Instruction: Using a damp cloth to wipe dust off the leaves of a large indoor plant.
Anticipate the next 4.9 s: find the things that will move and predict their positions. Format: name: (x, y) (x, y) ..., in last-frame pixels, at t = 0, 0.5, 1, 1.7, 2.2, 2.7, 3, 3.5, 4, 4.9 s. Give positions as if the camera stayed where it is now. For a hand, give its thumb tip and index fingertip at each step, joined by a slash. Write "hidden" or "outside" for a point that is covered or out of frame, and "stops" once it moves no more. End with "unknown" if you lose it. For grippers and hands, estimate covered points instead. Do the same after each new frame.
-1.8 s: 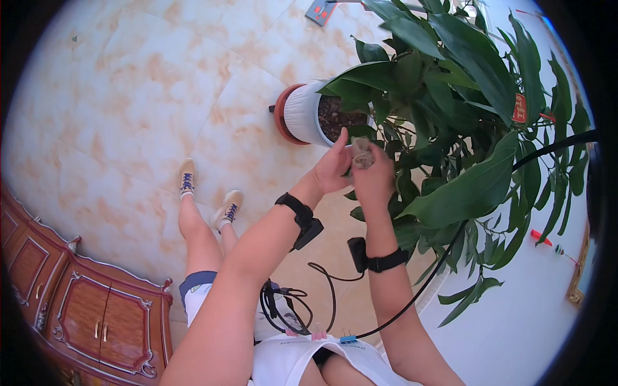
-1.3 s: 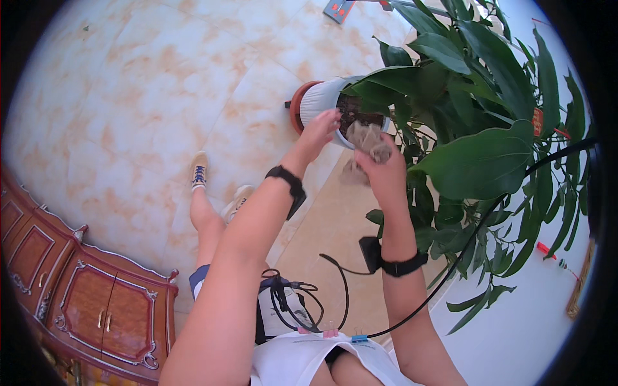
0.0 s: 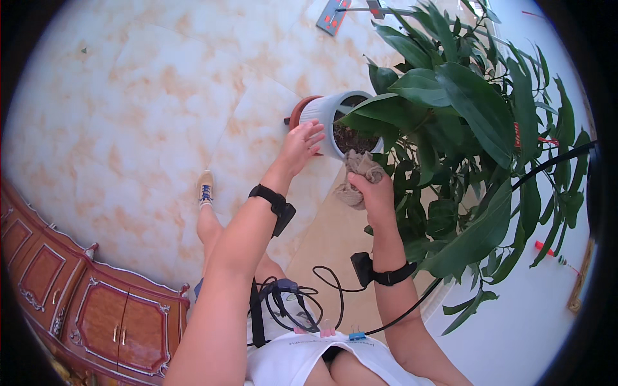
beige cloth: (358, 176) (371, 185) (406, 147) (403, 143) (402, 145) (403, 143) (391, 144) (392, 142) (381, 187) (381, 181)
left hand: (312, 123)/(321, 123) (376, 78)/(378, 72) (392, 118)/(395, 112) (383, 134)/(390, 120) (398, 112)/(401, 103) (408, 102)/(414, 93) (406, 99)/(410, 87) (392, 104)/(398, 93) (407, 100)/(410, 98) (369, 116)/(386, 92)
right hand: (349, 178)/(352, 166) (366, 186)/(373, 166) (400, 136)/(418, 132) (404, 136)/(420, 130) (424, 140)/(410, 126) (423, 122)/(411, 114) (408, 133)/(410, 123) (408, 138)/(409, 124) (390, 189)/(394, 168) (385, 185)/(393, 159)

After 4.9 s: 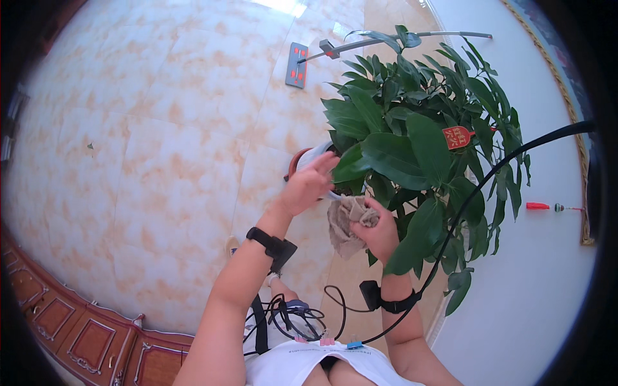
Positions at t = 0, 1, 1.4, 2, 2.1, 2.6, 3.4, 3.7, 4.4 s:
beige cloth: (349, 222) (324, 156) (310, 177) (294, 167) (295, 160) (263, 114) (217, 79) (242, 29) (315, 61)
left hand: (327, 182)/(338, 154) (312, 126)/(337, 139) (330, 134)/(335, 137) (308, 122)/(316, 135) (298, 116)/(304, 129) (247, 113)/(251, 118) (201, 62)/(211, 64) (233, 10)/(234, 6) (312, 42)/(318, 47)
right hand: (351, 224)/(354, 203) (325, 161)/(333, 140) (313, 179)/(322, 159) (296, 166)/(305, 149) (298, 159)/(309, 144) (246, 115)/(270, 101) (237, 59)/(236, 64) (261, 21)/(260, 24) (339, 50)/(335, 52)

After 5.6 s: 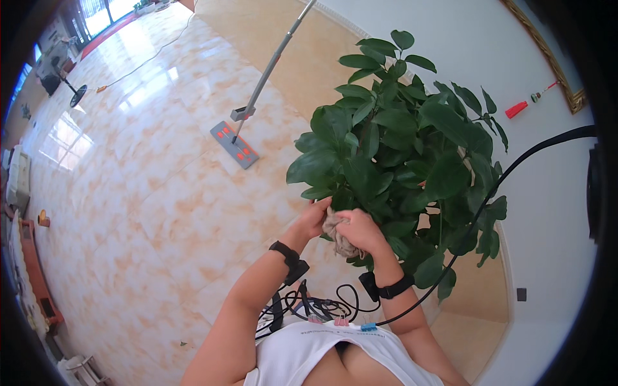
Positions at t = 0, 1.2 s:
left hand: (325, 197)/(335, 195) (323, 180)/(335, 188)
right hand: (339, 225)/(338, 214) (338, 231)/(327, 220)

